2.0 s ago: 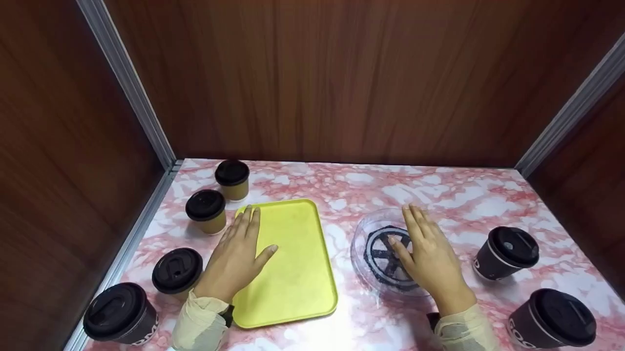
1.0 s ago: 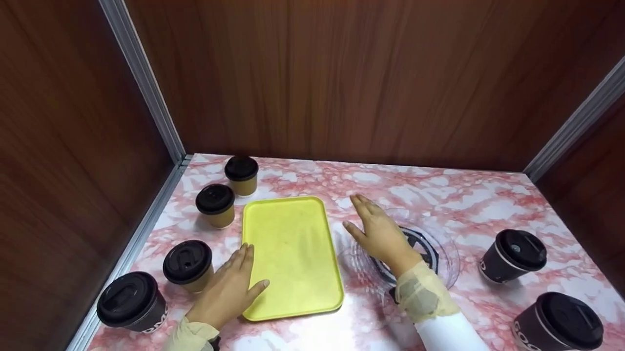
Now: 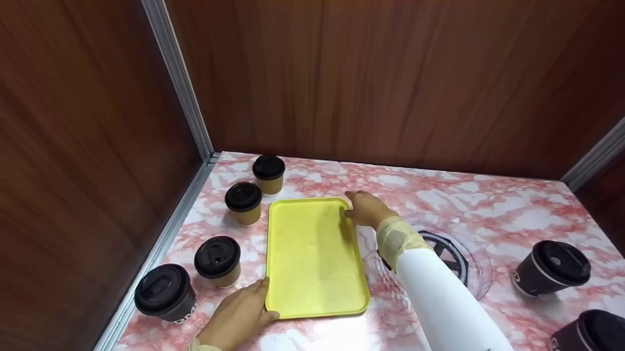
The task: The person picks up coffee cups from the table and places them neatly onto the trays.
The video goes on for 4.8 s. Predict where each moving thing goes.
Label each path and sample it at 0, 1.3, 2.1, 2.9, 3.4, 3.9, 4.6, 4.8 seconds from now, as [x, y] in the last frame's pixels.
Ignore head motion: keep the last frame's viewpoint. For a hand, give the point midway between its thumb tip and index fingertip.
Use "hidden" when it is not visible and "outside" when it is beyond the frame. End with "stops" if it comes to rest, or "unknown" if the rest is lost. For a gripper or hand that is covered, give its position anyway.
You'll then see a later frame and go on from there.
left hand: [278, 293] [270, 313] [266, 307] [267, 308] [270, 297] [272, 292] [279, 285] [280, 287]
right hand: [349, 199] [351, 200] [362, 208] [362, 209] [362, 203] [352, 202] [368, 244] [368, 253]

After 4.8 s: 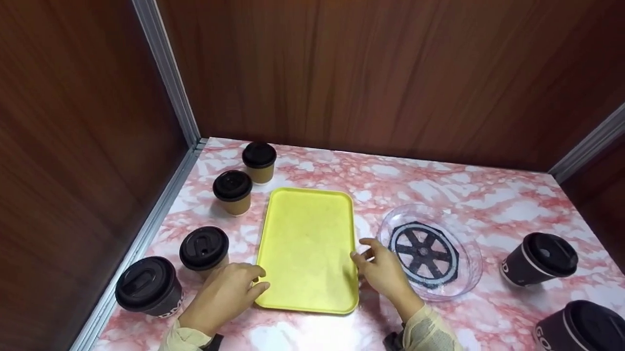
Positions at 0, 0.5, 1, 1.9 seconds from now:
left hand: [271, 279] [269, 278] [260, 248] [271, 143]

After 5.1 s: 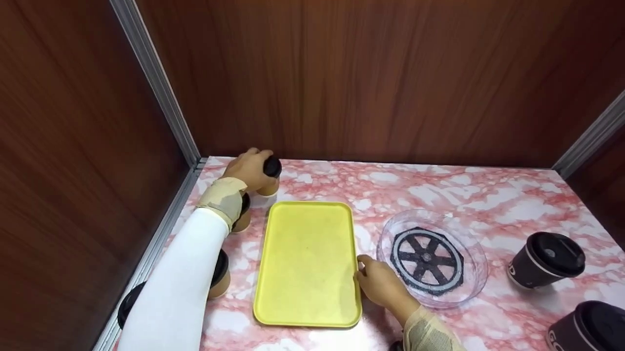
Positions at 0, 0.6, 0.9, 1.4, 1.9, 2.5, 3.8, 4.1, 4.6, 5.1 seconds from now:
small brown coffee cup with black lid: [268, 175] [281, 179] [283, 182] [288, 194] [291, 200] [289, 203] stops
left hand: [280, 165] [291, 169] [292, 173] [298, 184] [302, 191] [301, 195] [304, 203] [300, 188] [288, 194] [291, 195]

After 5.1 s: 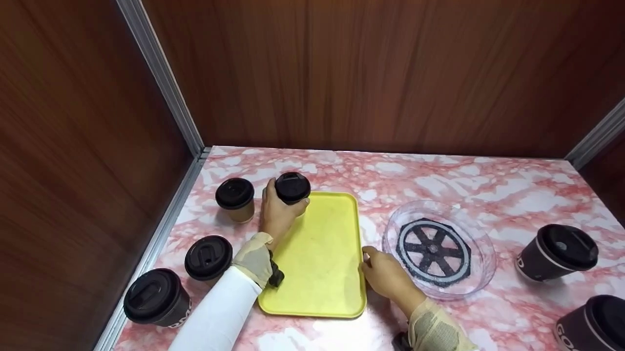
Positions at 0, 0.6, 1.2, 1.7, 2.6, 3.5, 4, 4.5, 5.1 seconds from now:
left hand: [296, 185] [296, 184] [296, 185] [295, 184] [291, 170] [274, 156] [255, 155] [239, 155] [250, 175]

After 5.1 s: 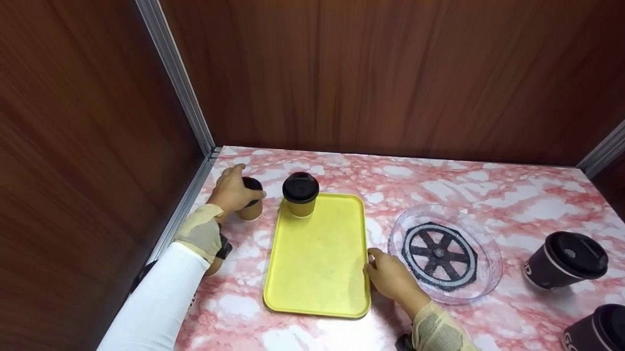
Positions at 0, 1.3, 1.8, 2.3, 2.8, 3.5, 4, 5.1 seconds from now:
small brown coffee cup with black lid: [248, 199] [255, 192] [262, 186] [268, 180] [283, 180] [313, 188] [331, 196] [349, 189]
left hand: [259, 174] [265, 173] [270, 166] [276, 163] [293, 161] [325, 170] [343, 182] [360, 177]

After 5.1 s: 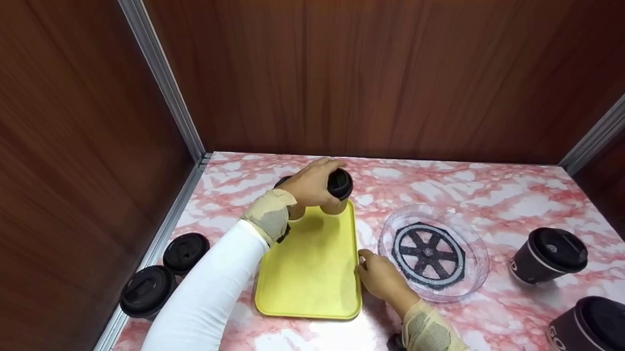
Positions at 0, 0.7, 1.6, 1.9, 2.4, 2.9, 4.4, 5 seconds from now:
left hand: [348, 180] [344, 175] [348, 182] [350, 185] [352, 188] [350, 191] [343, 184] [338, 192]

